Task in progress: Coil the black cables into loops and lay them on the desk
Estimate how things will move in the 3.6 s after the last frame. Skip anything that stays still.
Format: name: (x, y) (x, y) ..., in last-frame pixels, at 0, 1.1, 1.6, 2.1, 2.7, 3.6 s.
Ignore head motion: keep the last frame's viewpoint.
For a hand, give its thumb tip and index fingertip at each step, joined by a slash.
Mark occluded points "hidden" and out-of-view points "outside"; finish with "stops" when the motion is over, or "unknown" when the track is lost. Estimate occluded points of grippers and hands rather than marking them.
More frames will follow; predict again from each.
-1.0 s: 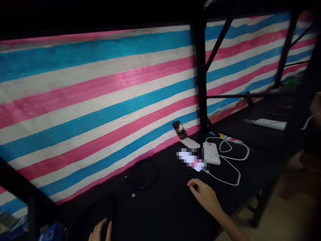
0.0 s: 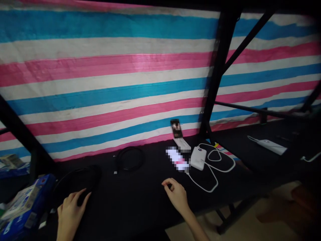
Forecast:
long thick black cable: (75, 187) (75, 188) (77, 188) (91, 196) (109, 208) (120, 216)
left hand: (87, 195)/(86, 190) (87, 196)/(85, 191) (66, 189)/(66, 188) unknown
right hand: (167, 185)/(163, 186) (166, 187)/(163, 187) (166, 187)/(162, 188) (164, 188)/(162, 187) (132, 200)/(136, 200) (133, 206)/(142, 192)

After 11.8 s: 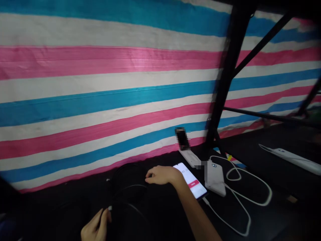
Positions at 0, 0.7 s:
long thick black cable: (129, 208) outside
left hand: (108, 213)/(108, 216) (101, 208)/(109, 216)
right hand: (146, 182)/(146, 180) (132, 220)/(142, 230)

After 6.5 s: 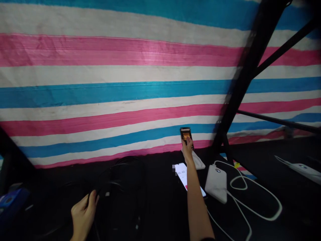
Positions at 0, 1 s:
long thick black cable: (123, 197) (117, 209)
right hand: (182, 139)/(184, 136) (119, 173)/(112, 193)

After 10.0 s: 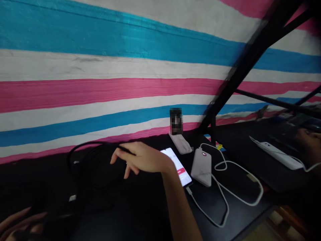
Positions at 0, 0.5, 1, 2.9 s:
long thick black cable: (95, 177) (131, 170) (126, 189) (87, 134)
right hand: (118, 153)/(111, 164) (189, 106)/(185, 106) (163, 115)/(156, 112) (91, 151)/(115, 165)

